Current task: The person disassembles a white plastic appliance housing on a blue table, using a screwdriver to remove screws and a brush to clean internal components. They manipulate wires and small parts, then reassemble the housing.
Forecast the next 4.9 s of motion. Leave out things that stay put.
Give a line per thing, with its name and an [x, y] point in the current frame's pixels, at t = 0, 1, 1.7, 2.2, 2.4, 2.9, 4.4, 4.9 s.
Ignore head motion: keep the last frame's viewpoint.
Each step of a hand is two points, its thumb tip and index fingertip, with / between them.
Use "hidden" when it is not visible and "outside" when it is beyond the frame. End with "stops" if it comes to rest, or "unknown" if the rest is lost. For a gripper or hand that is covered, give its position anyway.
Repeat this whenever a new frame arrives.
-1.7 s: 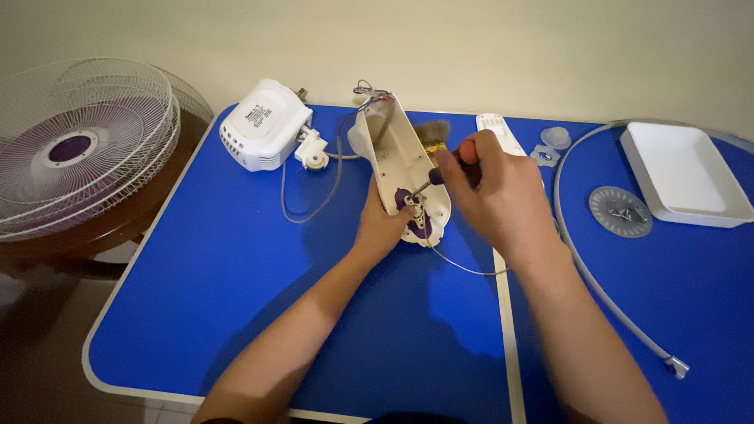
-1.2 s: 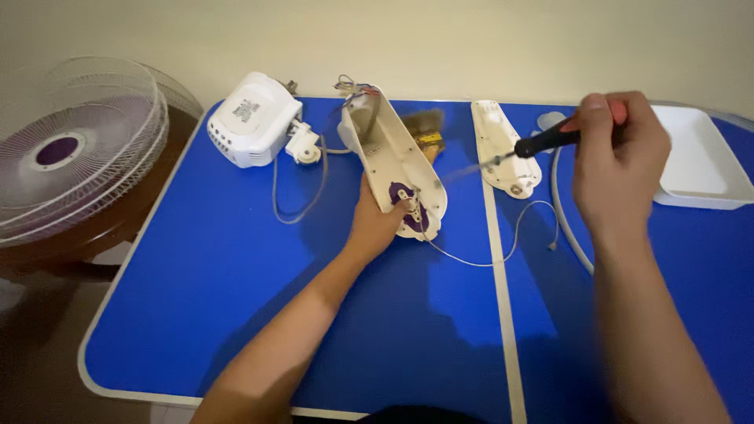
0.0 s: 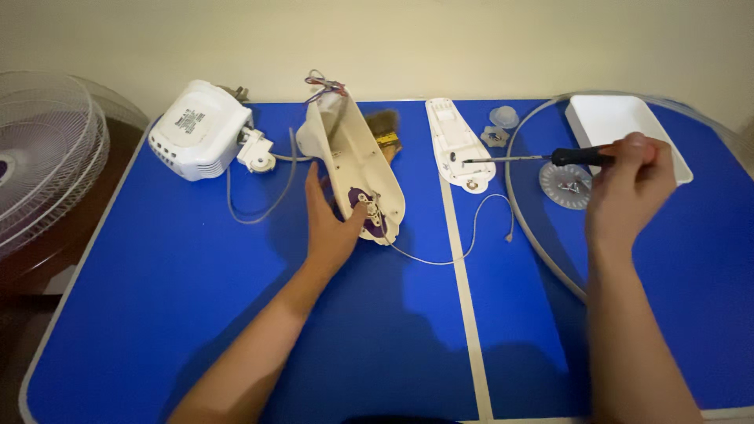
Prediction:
white plastic fan housing with purple insert: [352, 165] [367, 165] [367, 165] [368, 166] [369, 166] [352, 160] [354, 163] [357, 164]
screwdriver with black and red handle: [558, 157] [482, 189] [483, 193] [506, 178] [503, 178] [461, 160] [422, 195] [409, 191]
small metal screw: [467, 161] [381, 204] [383, 210] [411, 188] [410, 195] [379, 206] [378, 219] [374, 221]
left hand: [361, 205]/[315, 162] [382, 212]/[373, 199] [379, 216]/[380, 199] [371, 182]/[339, 170] [375, 186]/[335, 168] [354, 204]/[342, 171] [357, 210]/[338, 164] [364, 208]/[341, 162]
right hand: [636, 137]/[620, 154] [555, 167]/[528, 177] [542, 166]/[527, 182] [587, 153]/[557, 176] [578, 147]/[557, 172] [506, 115]/[502, 134] [432, 169]/[443, 164] [417, 178]/[428, 154]

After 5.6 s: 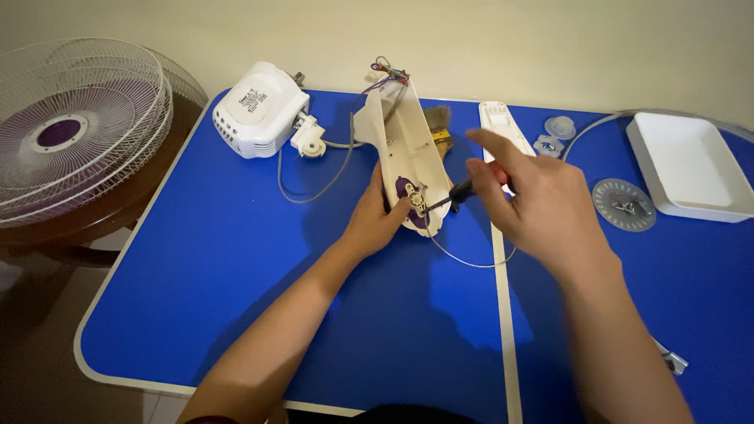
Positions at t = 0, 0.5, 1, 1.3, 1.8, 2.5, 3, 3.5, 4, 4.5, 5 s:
right hand: [476, 167]/[477, 138] [484, 163]/[491, 164] [488, 154]/[516, 178] [490, 167]/[500, 142] [490, 164]/[523, 165] [477, 175]/[501, 183] [477, 173]/[504, 179] [478, 172]/[508, 180] [483, 176]/[513, 187] [469, 173]/[503, 180] [474, 178]/[506, 183]

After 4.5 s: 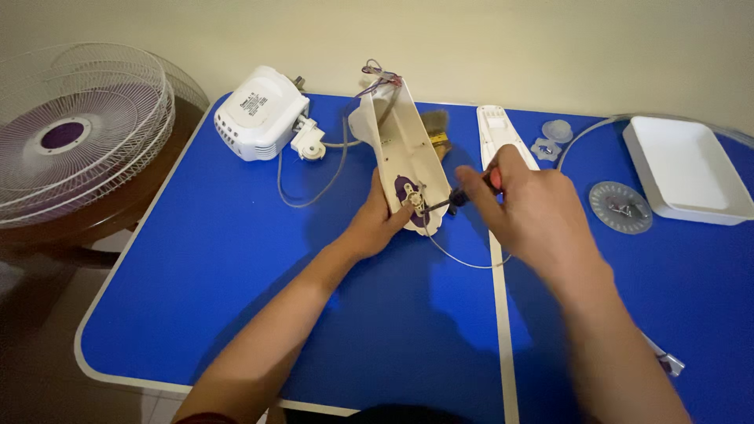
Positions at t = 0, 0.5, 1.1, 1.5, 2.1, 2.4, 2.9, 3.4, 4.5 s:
screwdriver with black and red handle: [459, 197] [463, 198] [460, 203] [450, 205] [454, 200] [466, 195] [465, 198] [468, 199] [467, 173]
right hand: [467, 177]/[501, 183] [471, 181]/[504, 186] [470, 181]/[500, 197] [457, 195]/[481, 197] [460, 197]/[491, 193] [459, 202]/[488, 164] [472, 176]/[509, 186] [474, 186]/[506, 186] [484, 159]/[499, 161]

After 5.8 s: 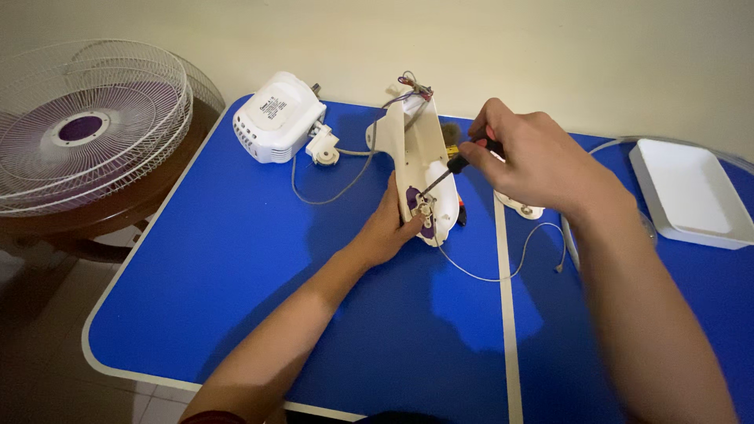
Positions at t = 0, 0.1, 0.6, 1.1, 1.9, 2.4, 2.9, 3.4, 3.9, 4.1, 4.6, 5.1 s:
screwdriver with black and red handle: [457, 164] [461, 161] [466, 162] [499, 203] [498, 202] [485, 208] [481, 200] [488, 201] stops
right hand: [468, 151]/[483, 138] [470, 145]/[489, 137] [477, 129]/[499, 134] [524, 181]/[535, 183] [524, 181]/[535, 182] [499, 212]/[506, 195] [478, 197]/[525, 170] [502, 209]/[522, 195] [503, 196]/[532, 206] [498, 207]/[505, 167] [493, 200]/[509, 199] [497, 191]/[516, 196]

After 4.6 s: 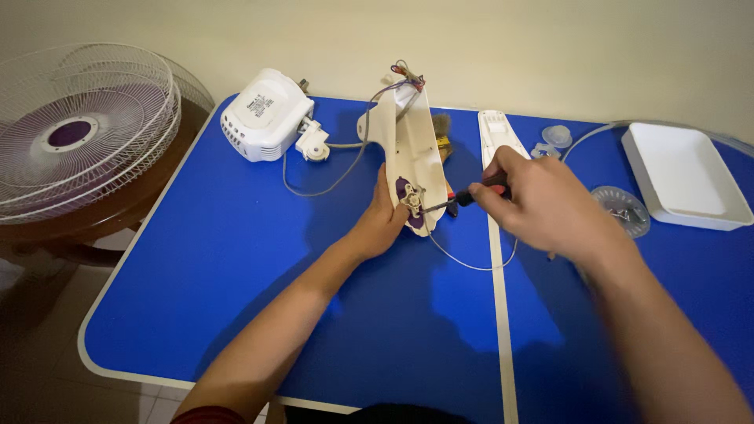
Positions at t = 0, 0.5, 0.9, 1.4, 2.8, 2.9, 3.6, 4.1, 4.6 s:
white plastic fan housing with purple insert: [408, 157] [409, 157] [400, 160] [399, 158] [399, 156] [399, 155] [384, 149] [397, 157] [403, 163]
screwdriver with black and red handle: [465, 198] [469, 197] [536, 161] [501, 178] [480, 190] stops
left hand: [406, 202]/[385, 160] [405, 205]/[384, 162] [396, 205]/[388, 161] [395, 207]/[381, 161] [397, 203]/[385, 162] [395, 206]/[381, 163] [386, 195]/[374, 162] [392, 204]/[375, 165] [385, 205]/[380, 162]
right hand: [476, 191]/[493, 190] [480, 183]/[500, 186] [578, 160]/[573, 164] [512, 183]/[517, 178] [421, 212]/[419, 187] [417, 214]/[420, 187] [426, 240]/[428, 243] [458, 239]/[447, 224] [525, 182]/[529, 180]

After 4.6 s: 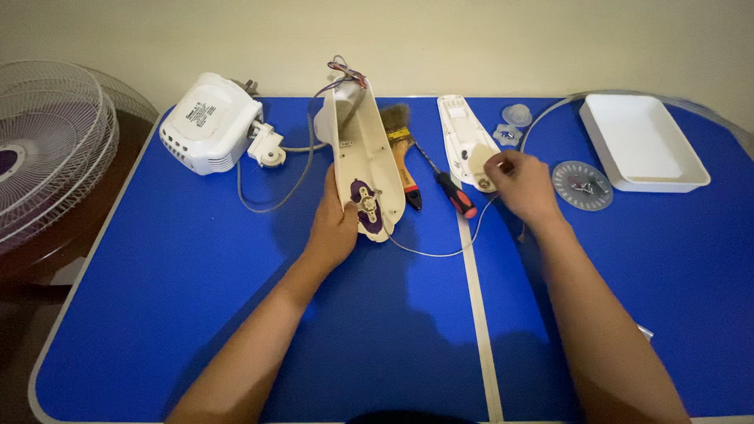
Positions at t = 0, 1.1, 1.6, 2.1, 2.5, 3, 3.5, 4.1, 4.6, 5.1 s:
left hand: [348, 204]/[338, 160] [335, 200]/[324, 156] [338, 206]/[309, 154] [346, 206]/[323, 160] [354, 206]/[327, 161] stops
right hand: [487, 166]/[491, 163] [440, 190]/[449, 184] [401, 208]/[401, 198] [452, 170]/[455, 164] [482, 178]/[485, 170] [471, 159]/[470, 159] [367, 210]/[371, 212] [368, 209]/[371, 206] [369, 209]/[374, 213] [366, 215]/[368, 210]

